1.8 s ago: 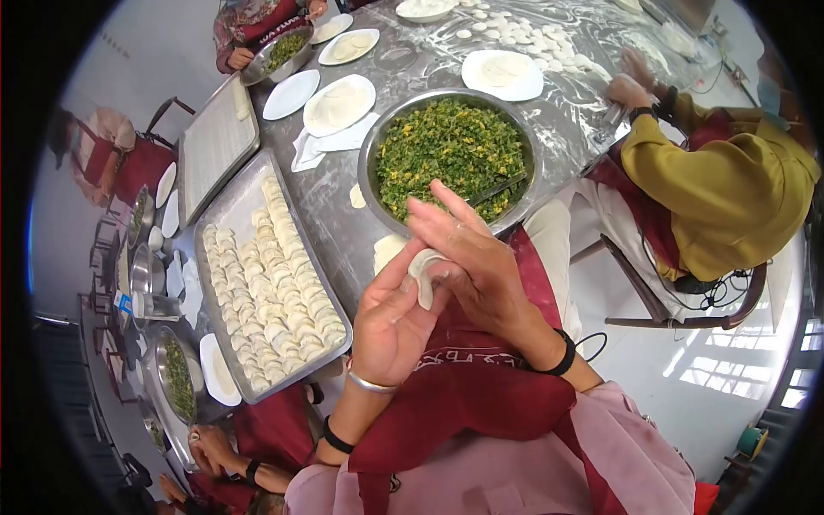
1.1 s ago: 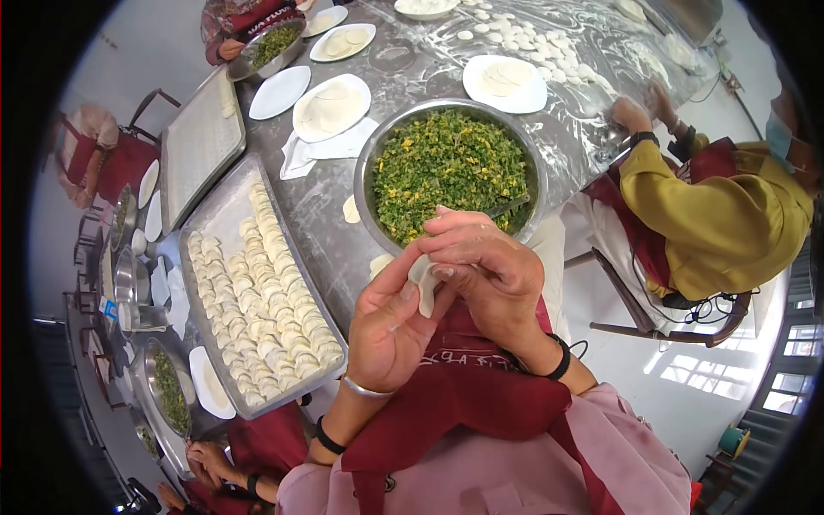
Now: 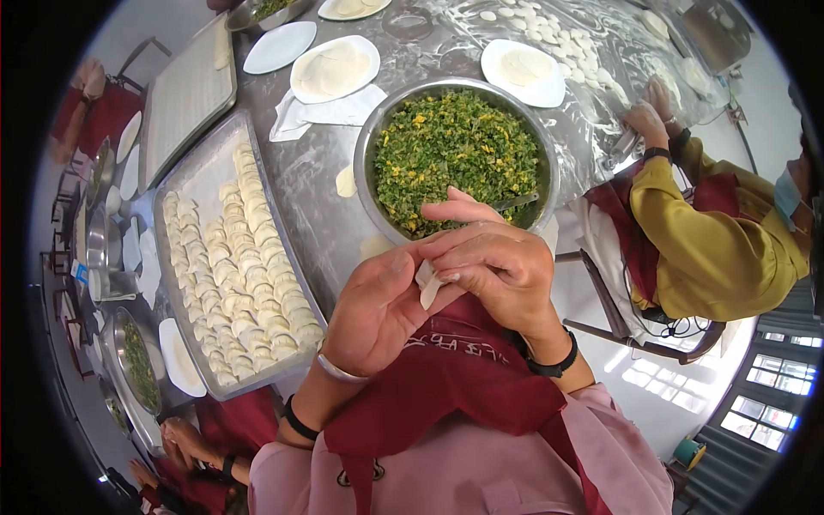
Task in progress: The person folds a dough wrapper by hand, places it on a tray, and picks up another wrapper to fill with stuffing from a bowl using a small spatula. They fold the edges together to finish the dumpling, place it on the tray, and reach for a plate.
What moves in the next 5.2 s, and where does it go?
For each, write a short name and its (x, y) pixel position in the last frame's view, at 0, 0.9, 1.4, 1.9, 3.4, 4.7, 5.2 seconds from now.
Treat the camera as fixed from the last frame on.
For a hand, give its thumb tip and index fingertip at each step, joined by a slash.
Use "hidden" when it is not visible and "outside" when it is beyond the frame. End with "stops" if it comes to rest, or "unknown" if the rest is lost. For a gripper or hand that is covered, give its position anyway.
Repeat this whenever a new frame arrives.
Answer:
folded dumpling: (427, 282) (418, 234) (429, 242) (434, 255) hidden (433, 253) (436, 244)
left hand: (399, 250)/(450, 239) (429, 244)/(426, 200) (432, 248)/(434, 209) (432, 259)/(438, 228) (442, 271)/(440, 234) (417, 251)/(445, 219) (413, 241)/(443, 212)
right hand: (445, 287)/(439, 263) (435, 234)/(431, 221) (434, 239)/(428, 226) (430, 250)/(425, 241) (424, 274)/(417, 255) (426, 286)/(422, 212) (429, 265)/(427, 200)

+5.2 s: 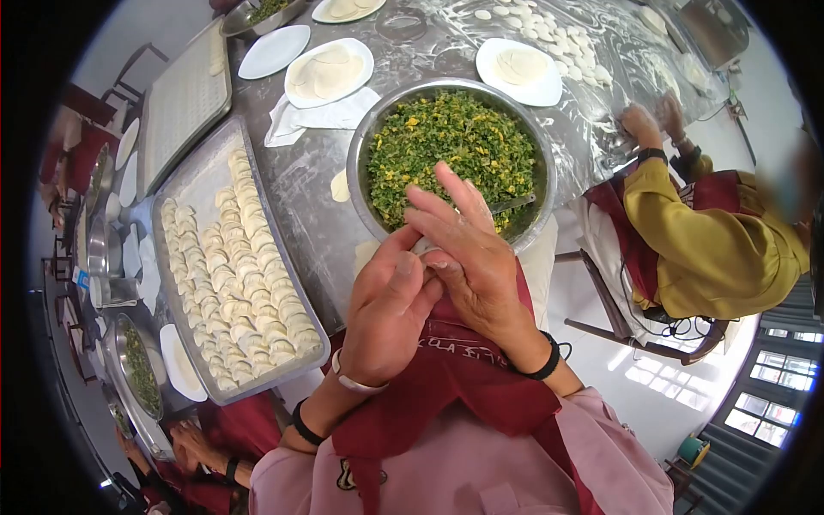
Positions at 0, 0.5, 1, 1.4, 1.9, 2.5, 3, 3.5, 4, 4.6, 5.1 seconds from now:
folded dumpling: (425, 251) (427, 241) (428, 239) (430, 241) (425, 246) (432, 257) (428, 270) (435, 270) (451, 264) (442, 262) (404, 256)
left hand: (399, 250)/(434, 218) (377, 245)/(423, 206) (377, 251)/(420, 206) (383, 258)/(422, 208) (350, 261)/(416, 205) (394, 276)/(437, 216) (414, 284)/(446, 227) (414, 278)/(452, 233) (408, 266)/(450, 232) (392, 247)/(442, 231) (374, 251)/(407, 225)
right hand: (418, 273)/(416, 206) (420, 251)/(435, 190) (443, 239)/(455, 221) (447, 234)/(463, 224) (427, 270)/(449, 205) (445, 262)/(445, 234) (440, 275)/(434, 254) (437, 277)/(431, 265) (437, 274)/(432, 258) (425, 282)/(422, 229) (403, 276)/(416, 204)

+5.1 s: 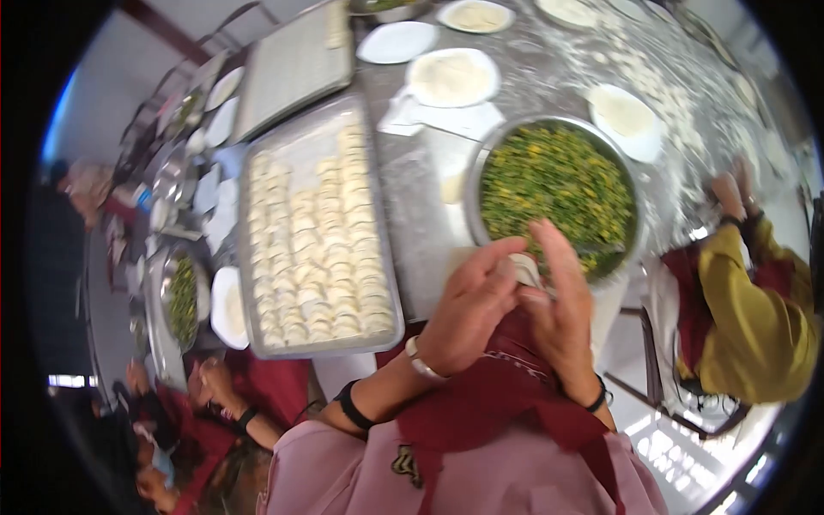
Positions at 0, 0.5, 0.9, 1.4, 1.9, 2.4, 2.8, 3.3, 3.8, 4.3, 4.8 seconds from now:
folded dumpling: (524, 270) (309, 214) (288, 151) (329, 115) (348, 113) stops
round dough wrapper: (468, 268) (468, 268) (468, 268) (468, 268) (468, 268) (468, 268) (468, 268) (468, 268) (461, 298) (465, 312) (454, 319)
left hand: (501, 259)/(525, 244) (321, 219)/(323, 193) (290, 156)/(293, 139) (330, 119)/(330, 107) (350, 118)/(347, 110) (338, 117)/(340, 111) (312, 139)/(320, 131) (463, 333)/(470, 327) (452, 318)/(463, 312) (466, 323)/(468, 314) (441, 334)/(448, 320)
right hand: (514, 288)/(542, 227) (601, 290)/(595, 269) (610, 300)/(606, 282) (597, 298)/(594, 287) (593, 291)/(588, 283) (593, 296)/(587, 285) (611, 280)/(612, 267) (489, 307)/(486, 270) (476, 298)/(468, 271) (471, 322)/(466, 298) (492, 289)/(480, 286)

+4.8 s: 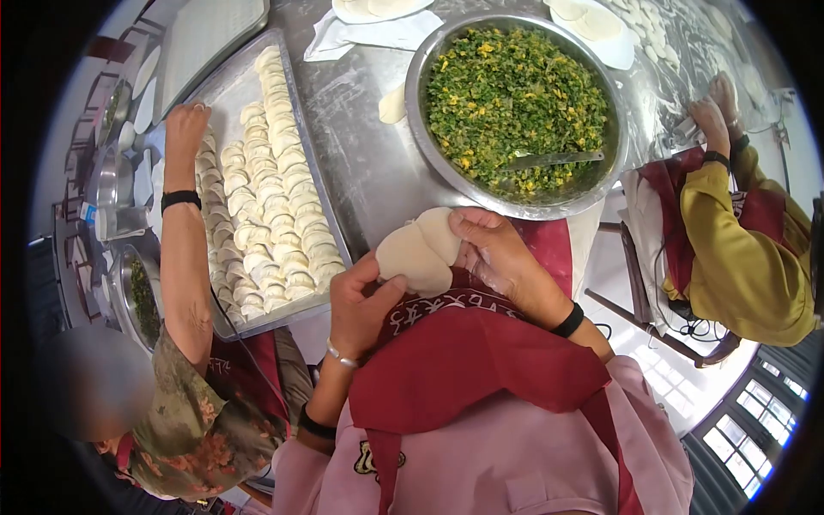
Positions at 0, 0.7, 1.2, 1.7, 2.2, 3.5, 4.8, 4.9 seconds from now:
round dough wrapper: (412, 260) (382, 251) (383, 242) (393, 259) (396, 258) (382, 265) stops
round dough wrapper: (440, 232) (414, 194) (428, 188) stops
left hand: (401, 279)/(406, 260) (381, 267)/(377, 230) (385, 258)/(392, 249) (393, 269)/(406, 265) (392, 262)/(401, 265) (382, 278)/(378, 264) (395, 262)/(383, 260) (386, 258)/(376, 260)
right hand: (454, 215)/(439, 213) (424, 214)/(415, 177) (401, 268)/(389, 228) (406, 251)/(391, 244) (406, 266)/(396, 254) (424, 221)/(408, 229) (403, 239)/(398, 233) (405, 238)/(398, 232)

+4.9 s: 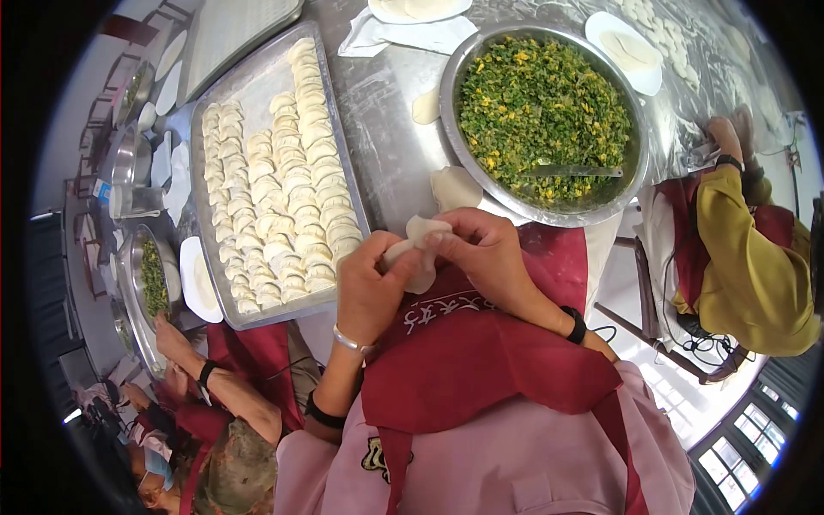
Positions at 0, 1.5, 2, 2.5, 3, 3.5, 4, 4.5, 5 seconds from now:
round dough wrapper: (406, 260) (468, 228) (453, 225) (452, 235) (473, 232) (466, 225) (462, 218) stops
round dough wrapper: (429, 234) (408, 154) stops
small metal spatula: (578, 171) (585, 171) (567, 171) (563, 175) (626, 176) (585, 162) (534, 148) (494, 100) (556, 136)
left hand: (414, 254)/(403, 255) (445, 232)/(462, 203) (427, 225)/(445, 201) (425, 226)/(454, 211) (457, 228)/(480, 209) (450, 230)/(474, 207) (446, 223)/(469, 200) (455, 222)/(474, 201) (451, 217)/(469, 197)
right hand: (435, 234)/(428, 228) (639, 184)/(643, 175) (612, 177)/(611, 177) (595, 177)/(594, 170) (659, 174)/(657, 172) (630, 167)/(621, 163) (546, 143)/(544, 137) (519, 93)/(519, 89) (595, 160)/(600, 153)

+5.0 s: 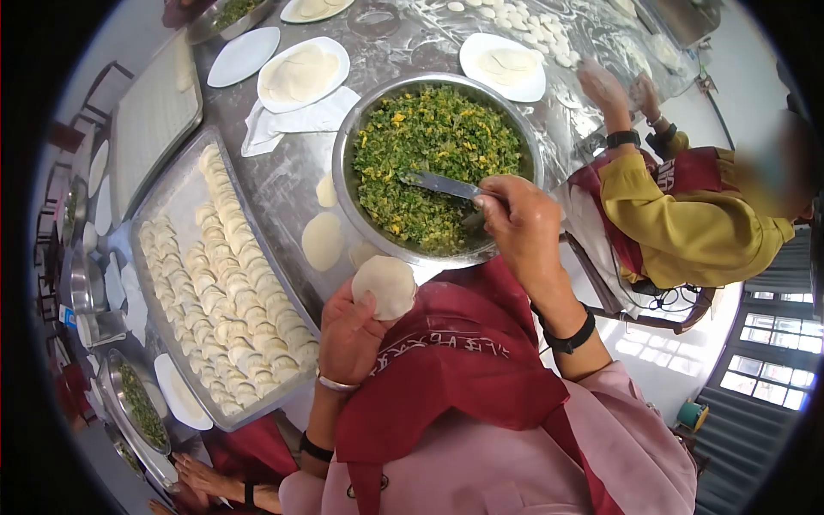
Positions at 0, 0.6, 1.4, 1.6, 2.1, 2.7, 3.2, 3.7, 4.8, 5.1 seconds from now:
round dough wrapper: (384, 287) (378, 294) (390, 291) (391, 288) (401, 257) (374, 236) (353, 227) (399, 213) (387, 222) (376, 225)
small metal spatula: (445, 185) (451, 198) (457, 215) (482, 210) (507, 199) (484, 191) (472, 186) (469, 187) (467, 206) (484, 196)
scoop of green vegetable stuffing: hidden hidden hidden hidden hidden hidden hidden (404, 188) (385, 222) (373, 225)
left hand: (370, 294)/(383, 268) (363, 302)/(377, 274) (384, 296)/(393, 271) (383, 288)/(392, 265) (393, 260)/(402, 232) (361, 239)/(367, 208) (333, 231)/(343, 200) (352, 202)/(389, 183) (338, 215)/(374, 194) (328, 220)/(364, 200)
right hand: (483, 198)/(486, 190) (383, 188)/(378, 182) (461, 211)/(457, 207) (499, 200)/(494, 200) (521, 190)/(519, 189) (497, 177)/(491, 180) (493, 172)/(487, 176) (506, 180)/(493, 177) (514, 195)/(501, 191) (504, 186)/(498, 187)

